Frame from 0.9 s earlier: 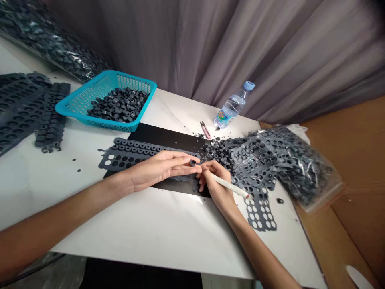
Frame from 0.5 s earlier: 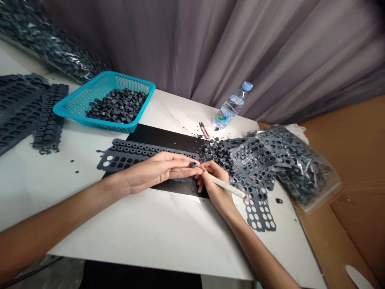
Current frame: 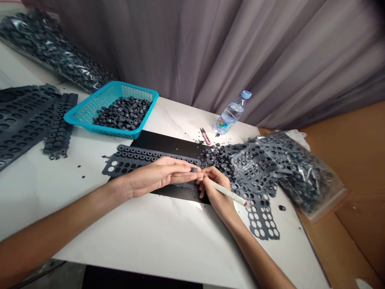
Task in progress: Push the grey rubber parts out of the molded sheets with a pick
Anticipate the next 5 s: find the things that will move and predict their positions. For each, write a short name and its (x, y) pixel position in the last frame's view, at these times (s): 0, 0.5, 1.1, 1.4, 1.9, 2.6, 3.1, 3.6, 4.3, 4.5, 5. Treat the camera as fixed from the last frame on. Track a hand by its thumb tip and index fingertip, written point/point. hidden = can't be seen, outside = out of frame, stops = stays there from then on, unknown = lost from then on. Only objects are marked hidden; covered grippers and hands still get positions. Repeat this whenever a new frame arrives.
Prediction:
white pen-shaped pick: (226, 192) (224, 192) (220, 191) (219, 191) (216, 193) (227, 191) (225, 193) (223, 197) (216, 192) stops
small grey rubber part: hidden hidden (186, 174) (186, 174) (188, 176) (187, 164) (190, 167) hidden hidden hidden hidden
left hand: (191, 167)/(200, 168) (136, 112)/(137, 109) (171, 144)/(172, 142) (184, 173)/(187, 173) (187, 170)/(189, 174) (185, 160)/(193, 160) (187, 166)/(195, 163) (134, 105)/(135, 104) (176, 171)/(179, 171) (177, 172)/(181, 172) (181, 176)/(183, 176)
right hand: (201, 173)/(201, 178) (201, 173)/(199, 176) (194, 178)/(191, 178) (193, 176)/(192, 179) (192, 178)/(192, 184) (201, 170)/(198, 174) (201, 172)/(198, 176) (199, 173)/(197, 177) (188, 176)/(188, 178) stops

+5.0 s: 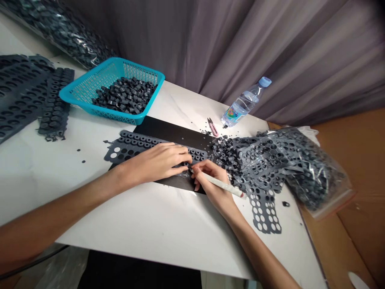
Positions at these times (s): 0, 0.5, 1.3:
small grey rubber part: (188, 166) (179, 127) (199, 156)
left hand: (187, 166)/(189, 166) (180, 123)/(181, 126) (198, 157)/(203, 153)
right hand: (195, 167)/(194, 172) (199, 163)/(197, 167) (204, 161)/(202, 167)

